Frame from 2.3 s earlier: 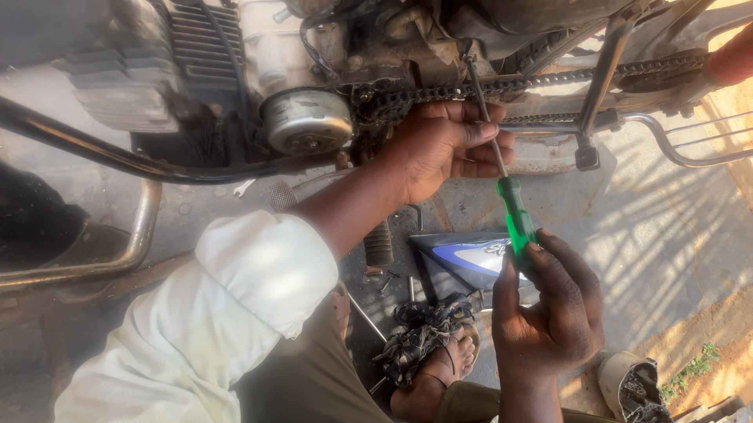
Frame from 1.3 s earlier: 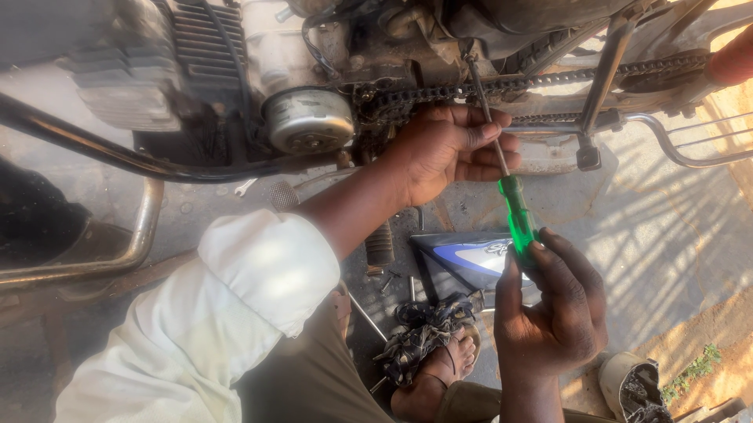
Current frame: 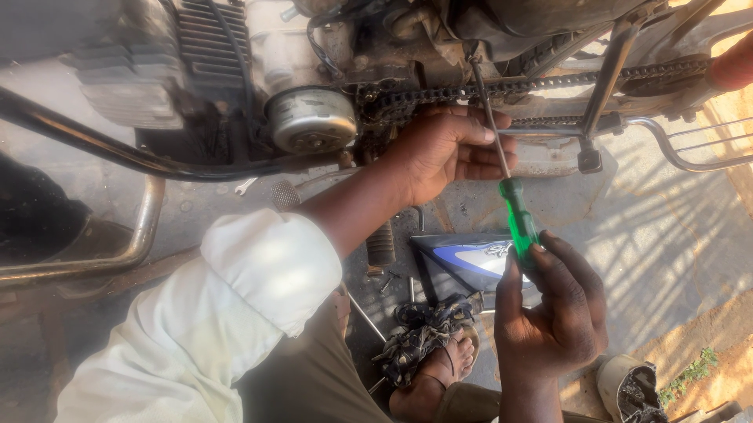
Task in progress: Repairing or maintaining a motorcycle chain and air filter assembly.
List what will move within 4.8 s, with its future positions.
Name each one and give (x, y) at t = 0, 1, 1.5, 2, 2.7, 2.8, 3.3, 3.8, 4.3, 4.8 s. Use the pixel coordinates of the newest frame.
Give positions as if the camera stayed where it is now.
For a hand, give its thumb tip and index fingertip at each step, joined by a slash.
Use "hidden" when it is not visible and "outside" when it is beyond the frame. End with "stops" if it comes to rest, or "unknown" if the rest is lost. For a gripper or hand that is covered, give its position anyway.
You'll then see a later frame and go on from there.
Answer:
left hand: (487, 133)/(506, 126) (488, 131)/(500, 126) (489, 126)/(507, 123) (489, 130)/(504, 124) (497, 127)/(505, 131) (498, 127)/(505, 131) (502, 126)/(510, 131) (500, 126)/(510, 130) (498, 126)/(508, 128) (492, 123)/(507, 122)
right hand: (509, 255)/(536, 248) (508, 255)/(534, 246) (509, 253)/(535, 245) (510, 253)/(536, 245) (508, 254)/(537, 246) (508, 254)/(537, 246) (532, 313)/(570, 287) (488, 325)/(540, 281) (508, 251)/(535, 232) (516, 253)/(544, 234)

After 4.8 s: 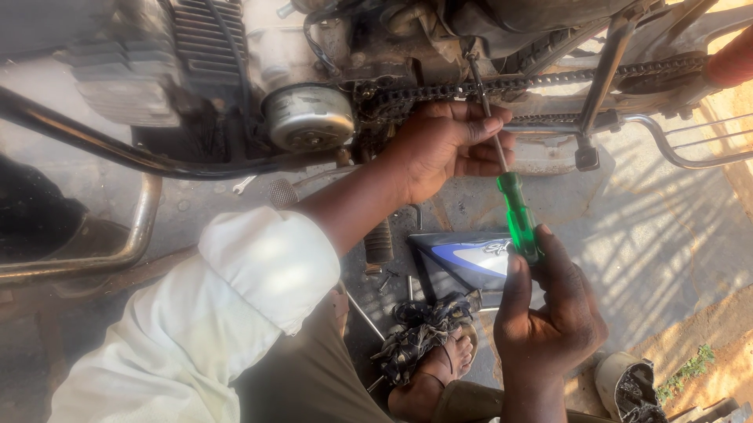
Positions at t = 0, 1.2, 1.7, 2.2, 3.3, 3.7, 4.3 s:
right hand: (517, 252)/(545, 233) (513, 250)/(534, 246) (511, 252)/(535, 246) (509, 254)/(543, 249) (499, 254)/(557, 251) (513, 254)/(534, 258) (505, 255)/(536, 257)

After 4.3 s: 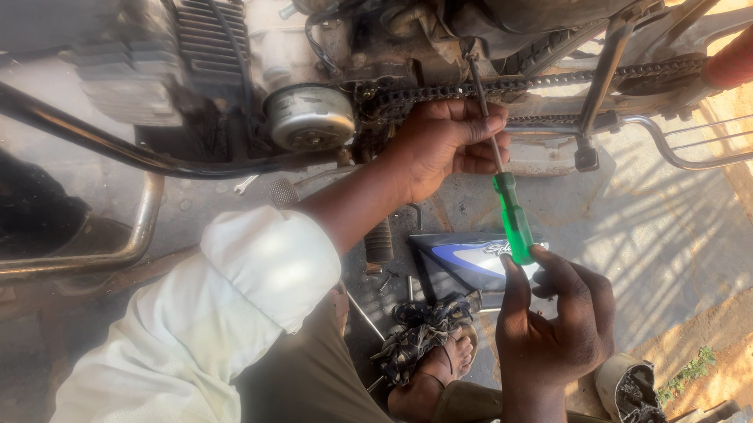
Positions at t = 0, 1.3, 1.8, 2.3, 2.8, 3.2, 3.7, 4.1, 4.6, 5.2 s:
left hand: (494, 120)/(505, 119) (497, 120)/(500, 131) stops

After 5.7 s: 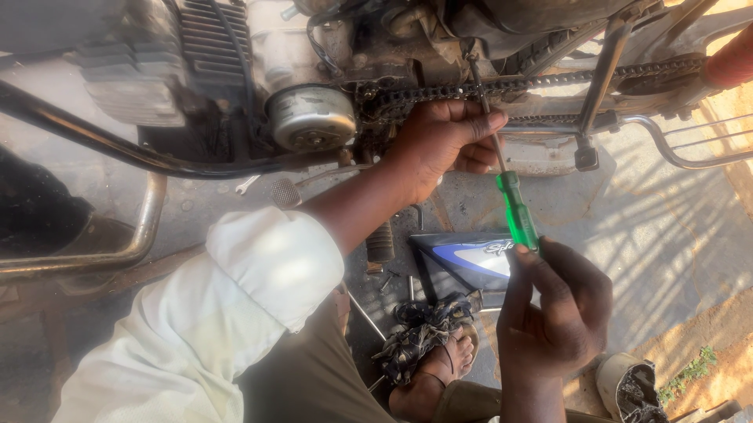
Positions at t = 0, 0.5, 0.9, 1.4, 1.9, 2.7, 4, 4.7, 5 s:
right hand: (515, 250)/(526, 258) (509, 253)/(531, 253) (516, 252)/(520, 258) (510, 253)/(525, 256) (509, 254)/(534, 251) (511, 254)/(536, 254) stops

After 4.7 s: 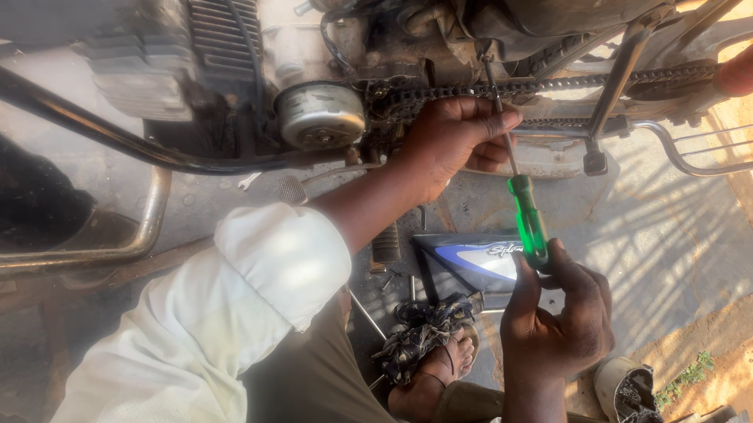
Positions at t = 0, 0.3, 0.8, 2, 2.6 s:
right hand: (524, 252)/(551, 253) (522, 252)/(549, 254) (521, 251)/(544, 257) (535, 250)/(541, 260) (509, 233)/(534, 197)

